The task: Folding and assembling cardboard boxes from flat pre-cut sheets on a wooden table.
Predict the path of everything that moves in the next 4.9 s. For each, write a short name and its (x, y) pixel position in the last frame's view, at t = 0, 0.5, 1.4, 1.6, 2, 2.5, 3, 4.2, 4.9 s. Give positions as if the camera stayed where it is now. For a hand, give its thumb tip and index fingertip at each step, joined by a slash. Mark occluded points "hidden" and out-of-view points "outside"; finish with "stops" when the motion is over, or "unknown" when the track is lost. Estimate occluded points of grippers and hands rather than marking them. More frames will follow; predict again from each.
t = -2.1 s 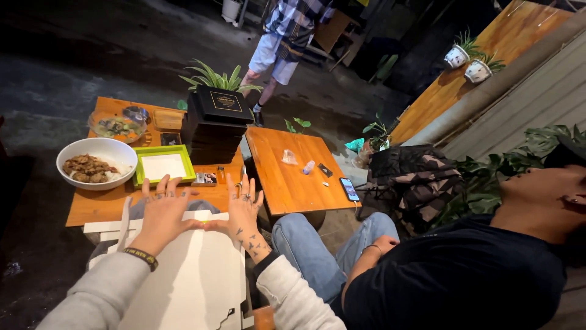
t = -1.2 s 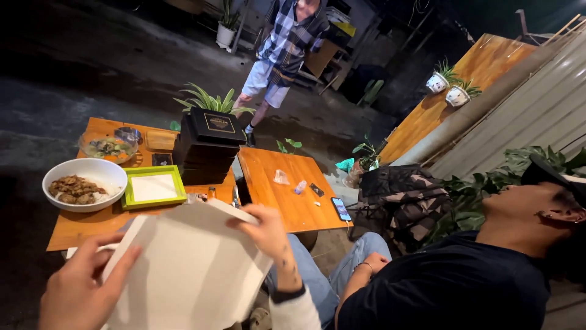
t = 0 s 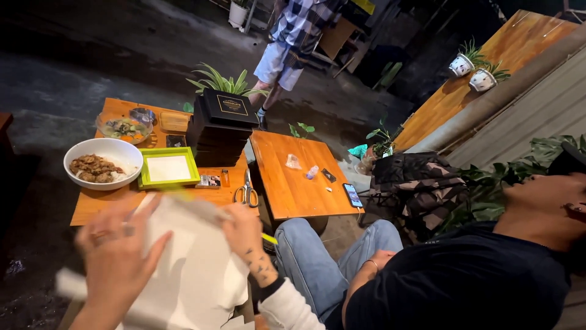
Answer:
white and lime-green cardboard box blank: (176, 266) (185, 233) (185, 252) (188, 254) (181, 265) (183, 265) (184, 277) stops
left hand: (170, 236)/(148, 207) (136, 240)/(101, 220) (135, 249)/(130, 224) (146, 252)/(136, 227) (145, 248)/(136, 227) (146, 249)/(139, 222) (144, 246)/(156, 225) (174, 219)/(172, 222) (182, 221)/(179, 224)
right hand: (227, 221)/(218, 213) (247, 221)/(244, 215) (230, 239)/(238, 215) (226, 243)/(244, 216) (221, 243)/(228, 221) (223, 241)/(230, 213) (225, 240)/(218, 220) (200, 217)/(195, 215) (195, 218)/(196, 220)

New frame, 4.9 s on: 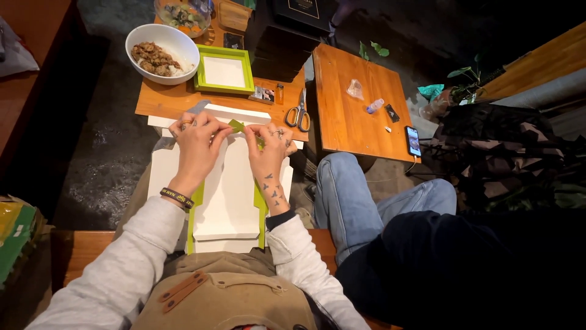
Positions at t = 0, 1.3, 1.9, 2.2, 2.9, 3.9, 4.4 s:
left hand: (232, 128)/(229, 131) (227, 136)/(227, 137) (226, 136)/(226, 138) (226, 136)/(235, 129) (228, 138)/(227, 138) (230, 146)/(185, 123) (230, 148)/(192, 142)
right hand: (246, 128)/(246, 130) (242, 131)/(242, 141) (239, 136)/(240, 141) (240, 137)/(240, 129) (241, 140)/(238, 138) (249, 146)/(255, 137) (253, 151)/(270, 148)

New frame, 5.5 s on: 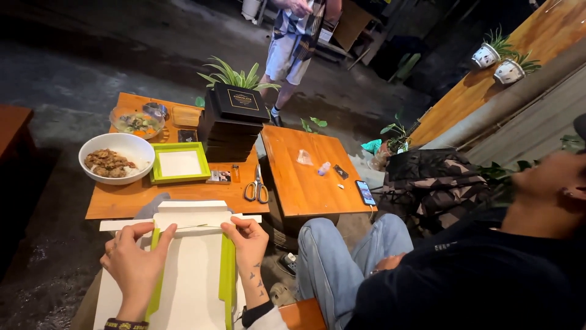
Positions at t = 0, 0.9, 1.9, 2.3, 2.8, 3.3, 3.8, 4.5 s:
white and lime-green cardboard box blank: (190, 284) (185, 285) (181, 301) (179, 299) (179, 297) (178, 296) (178, 298) (182, 290)
left hand: (172, 227)/(152, 232) (164, 231)/(151, 230) (151, 246)/(147, 226) (144, 251)/(159, 242) (137, 250)/(162, 239) (140, 256)/(159, 244) (156, 258)/(147, 260) (163, 238)/(164, 231)
right hand: (223, 223)/(229, 221) (222, 227)/(230, 224) (217, 234)/(231, 231) (215, 240)/(209, 231) (215, 240)/(206, 237) (217, 244)/(207, 239) (207, 248)/(208, 241) (206, 230)/(206, 225)

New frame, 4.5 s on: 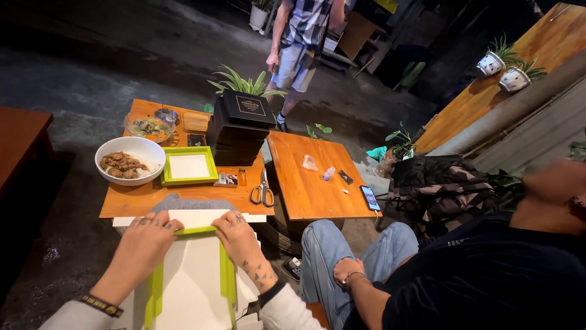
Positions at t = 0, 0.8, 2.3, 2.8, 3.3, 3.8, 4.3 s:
white and lime-green cardboard box blank: (190, 287) (205, 276) (211, 270) (210, 275) stops
left hand: (173, 237)/(175, 230) (174, 261)/(194, 232) (190, 240)/(189, 234) (172, 250)/(190, 230) (169, 257)/(191, 230) (167, 257)/(191, 230) (174, 258)/(192, 233)
right hand: (215, 229)/(215, 225) (205, 235)/(213, 219) (202, 233)/(203, 235) (202, 235)/(201, 234) (199, 229)/(202, 230) (199, 223)/(206, 223) (204, 228)/(203, 218)

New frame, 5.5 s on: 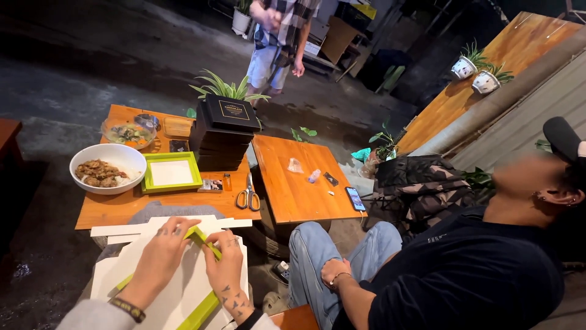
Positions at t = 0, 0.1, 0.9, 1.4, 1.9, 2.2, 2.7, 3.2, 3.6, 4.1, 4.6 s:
white and lime-green cardboard box blank: (181, 286) (181, 287) (180, 288) (179, 286) (178, 286) (178, 288) (178, 289) (181, 289) (182, 289) (185, 283) (177, 273)
left hand: (183, 245)/(197, 223) (173, 251)/(187, 234) (178, 249)/(190, 236) (173, 251)/(190, 234) (174, 249)/(186, 241) (180, 247)/(184, 244) (174, 250)/(181, 242) (174, 252)/(185, 241) (183, 247)/(182, 250) (167, 266)/(167, 240) (144, 276)/(119, 253)
right hand: (207, 245)/(207, 243) (209, 247)/(201, 244) (200, 239)/(201, 240) (197, 238)/(198, 232) (200, 236)/(201, 227) (200, 237)/(201, 227) (199, 237)/(200, 227) (200, 246)/(195, 237) (200, 248)/(196, 241) (216, 237)/(223, 231) (219, 295)/(230, 298)

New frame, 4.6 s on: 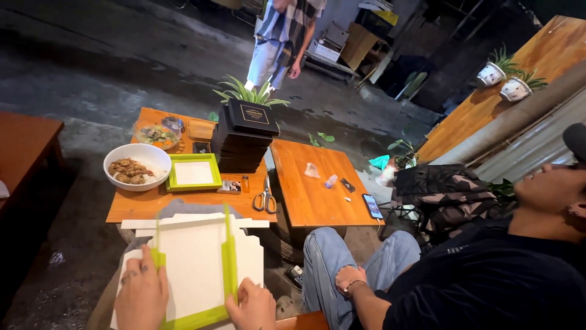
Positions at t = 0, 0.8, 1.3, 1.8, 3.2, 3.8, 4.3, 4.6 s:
white and lime-green cardboard box blank: (194, 270) (200, 271) (198, 278) (198, 276) (201, 277) (195, 287) stops
left hand: (163, 271)/(141, 247) (168, 257)/(165, 238) (167, 260)/(172, 222) (175, 243)/(172, 224) (176, 224)/(171, 225) (194, 240)/(199, 230) (199, 243)/(199, 241) (200, 239)/(199, 242)
right hand: (232, 294)/(243, 298) (238, 244)/(249, 226) (236, 245)/(234, 224) (228, 233)/(233, 217) (228, 229)/(233, 219) (229, 229)/(221, 221) (210, 234)/(209, 232) (210, 236)/(210, 238)

